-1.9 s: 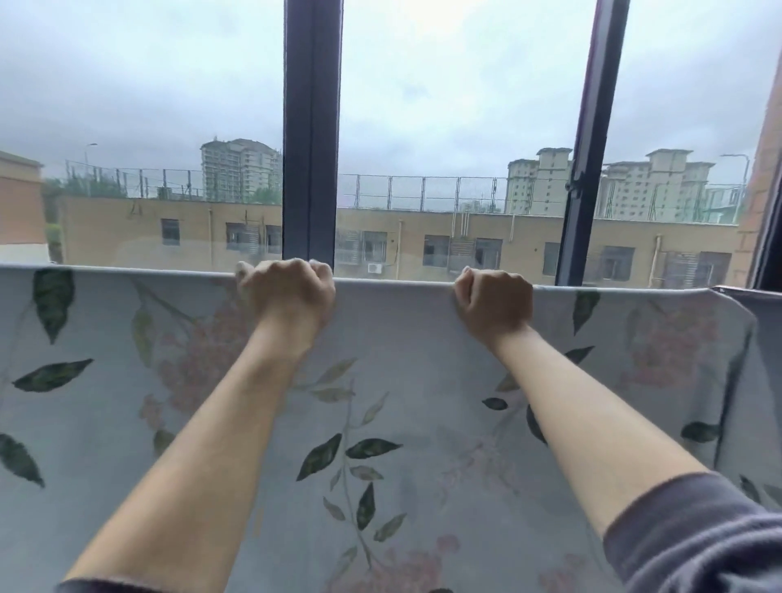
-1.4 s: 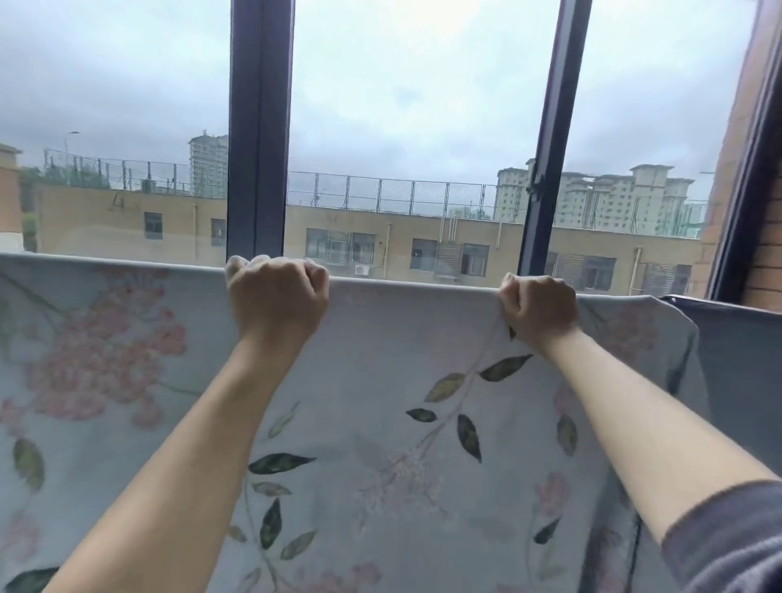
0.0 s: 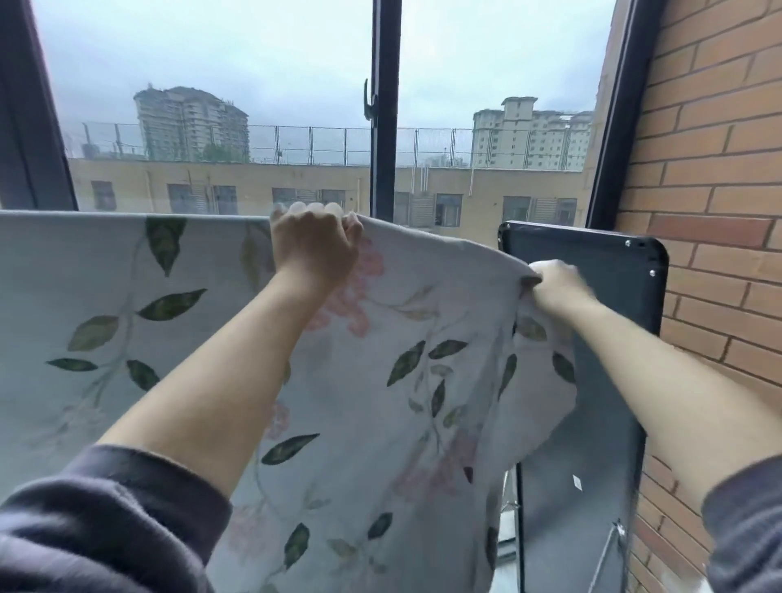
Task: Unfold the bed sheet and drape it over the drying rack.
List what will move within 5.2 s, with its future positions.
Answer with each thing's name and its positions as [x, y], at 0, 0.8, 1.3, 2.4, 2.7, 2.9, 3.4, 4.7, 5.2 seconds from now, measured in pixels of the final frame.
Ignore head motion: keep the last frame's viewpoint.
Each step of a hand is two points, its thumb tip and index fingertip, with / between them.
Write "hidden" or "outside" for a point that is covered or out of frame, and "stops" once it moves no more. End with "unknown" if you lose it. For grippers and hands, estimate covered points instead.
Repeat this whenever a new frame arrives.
white floral bed sheet: [281, 410] [288, 412] [298, 407] [371, 394] [371, 394] [371, 393] [297, 413] [242, 408] [293, 406]
left hand: [348, 212]/[329, 230] [348, 210]/[328, 228] [348, 210]/[328, 228] [347, 212]/[327, 230] [351, 214]/[327, 237] [352, 215]/[328, 236] [366, 261]/[348, 214] [423, 551]/[416, 538] outside/[457, 578]
right hand: [532, 289]/[529, 294] [570, 381]/[551, 382] [599, 358]/[592, 358] [716, 259]/[722, 255] [720, 252]/[725, 248] [712, 258]/[716, 261] [611, 375]/[593, 369] [463, 551]/[470, 534] [493, 567]/[486, 563]

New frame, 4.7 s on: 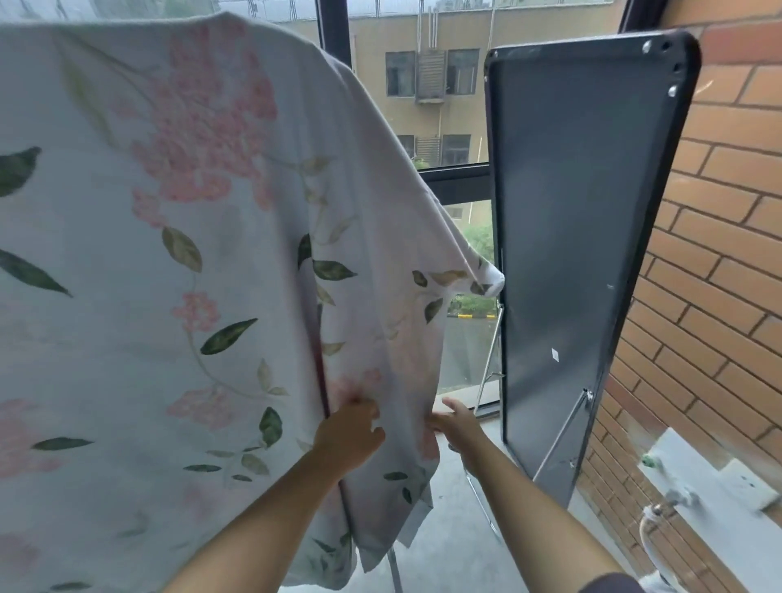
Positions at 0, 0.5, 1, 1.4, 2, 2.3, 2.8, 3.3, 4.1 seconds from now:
white floral bed sheet: [208, 300] [261, 296] [251, 325] [241, 325] [264, 342] [267, 343] [277, 346] [278, 353] [273, 389]
left hand: [380, 422]/[377, 410] [443, 479]/[417, 441] [398, 443]/[408, 445] [368, 460]/[378, 459] [421, 456]/[429, 463] [433, 461]/[436, 467] [460, 464]/[470, 474] [461, 480]/[467, 486] outside
right hand: [421, 420]/[434, 405] [448, 433]/[443, 429] [473, 443]/[468, 434] [414, 452]/[418, 426] [477, 408]/[468, 413] [473, 407]/[464, 396] [463, 387]/[446, 398] [475, 393]/[471, 391] [371, 584]/[365, 586]

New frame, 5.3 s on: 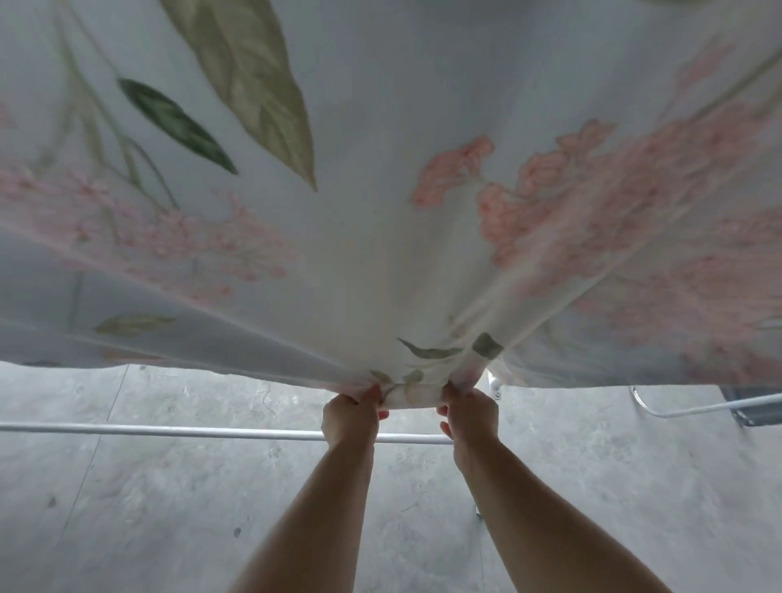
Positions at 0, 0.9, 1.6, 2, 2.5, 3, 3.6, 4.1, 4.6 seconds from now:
white floral bed sheet: [391, 196] [463, 191] [214, 31] [214, 31] [214, 31] outside [9, 178] outside outside
left hand: [373, 381]/[376, 397] [404, 401]/[404, 404] [223, 447]/[226, 446] outside outside outside [15, 339]/[35, 354] outside unknown
right hand: [441, 379]/[439, 396] [597, 426]/[599, 443] [394, 429]/[388, 457] outside [22, 368]/[2, 365] [92, 342]/[91, 332] [118, 363]/[129, 366] outside unknown

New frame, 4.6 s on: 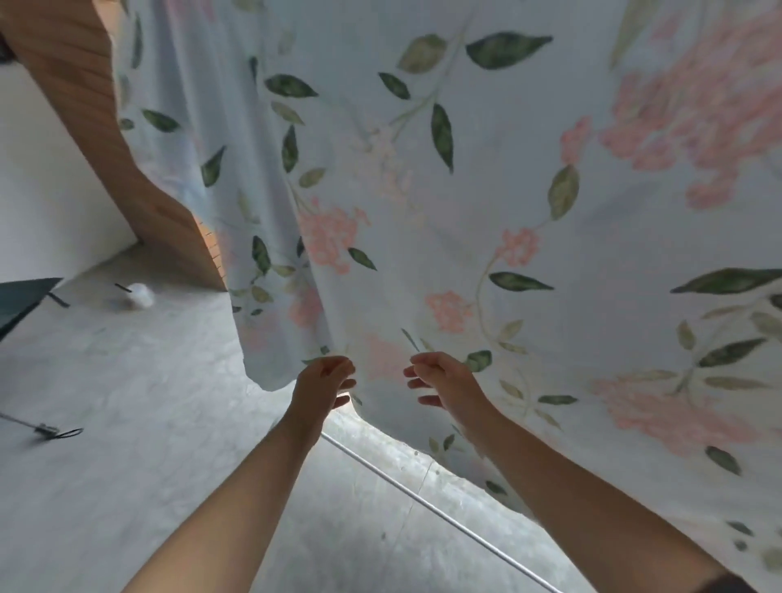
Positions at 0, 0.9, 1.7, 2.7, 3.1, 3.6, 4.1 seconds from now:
white floral bed sheet: [489, 232] [356, 332] [354, 337] [335, 104] [335, 104] [334, 15] [288, 2]
left hand: [353, 366]/[354, 363] [319, 393]/[318, 400] [313, 401]/[305, 409] [279, 169]/[274, 177] outside outside outside
right hand: [418, 369]/[409, 363] [363, 410]/[366, 409] [389, 421]/[392, 425] [322, 184]/[317, 184] outside outside outside

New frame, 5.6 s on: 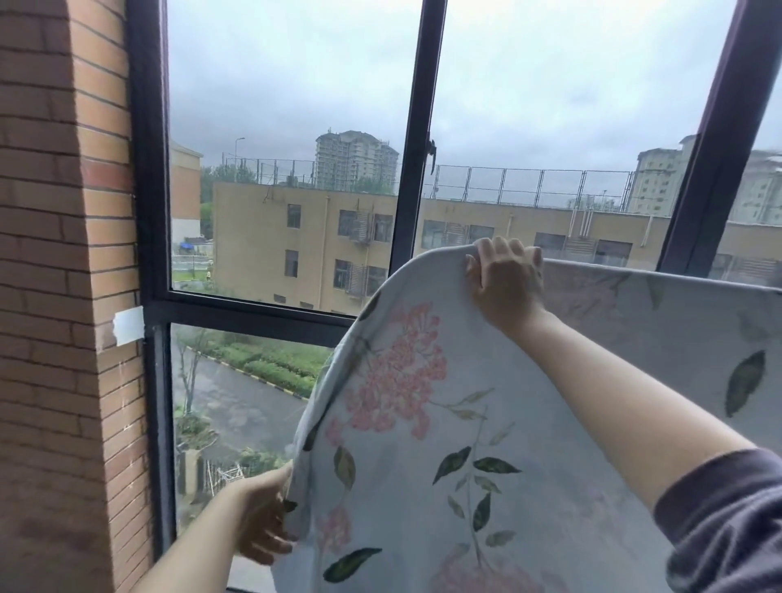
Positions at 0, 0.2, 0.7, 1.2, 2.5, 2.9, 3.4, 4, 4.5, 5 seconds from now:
white floral bed sheet: [538, 434] [526, 433] [451, 407] [444, 399] [486, 391] [530, 405] [600, 415] [757, 436] outside outside
left hand: [306, 457]/[299, 527] [298, 428]/[316, 456] [190, 275]/[215, 277] [254, 258]/[265, 297] [236, 293]/[230, 295] [368, 276]/[359, 261] [492, 258]/[485, 255] outside/[734, 303] outside outside
right hand: [474, 256]/[484, 258] [441, 266]/[446, 258] [426, 261]/[439, 265] [429, 253]/[441, 256] [463, 266]/[463, 245] [467, 267]/[466, 244] [559, 267]/[561, 270] outside outside outside

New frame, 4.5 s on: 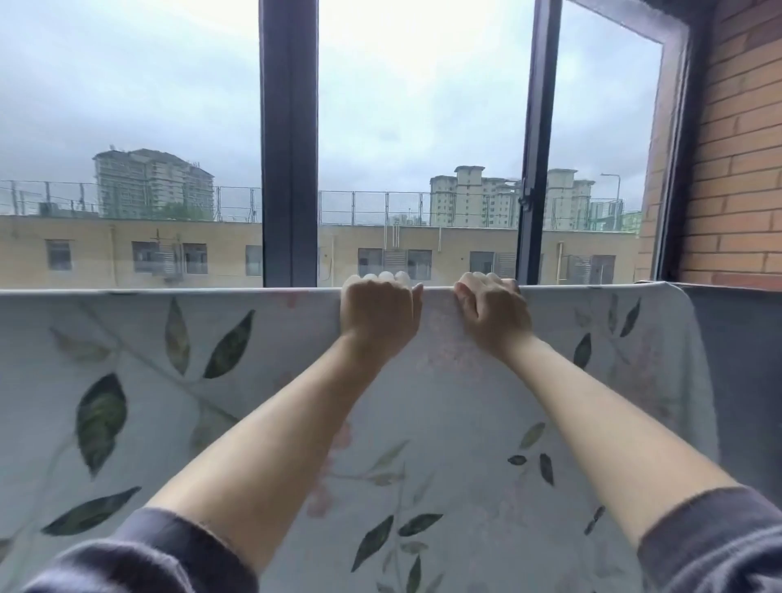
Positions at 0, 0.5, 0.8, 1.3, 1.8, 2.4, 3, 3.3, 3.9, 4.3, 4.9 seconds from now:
white floral bed sheet: [373, 440] [533, 405] [593, 400] [586, 417] [608, 431] [285, 514] [285, 514] [285, 514] [285, 514] [285, 514] outside
left hand: [414, 287]/[388, 306] [585, 281]/[555, 288] [624, 286]/[595, 301] [605, 284]/[578, 295] [615, 284]/[584, 294] [628, 323]/[611, 292] outside outside unknown
right hand: [461, 283]/[465, 299] [614, 280]/[605, 297] [661, 283]/[646, 294] [668, 352]/[642, 360] [720, 383]/[714, 389] [709, 358]/[696, 333] outside outside unknown

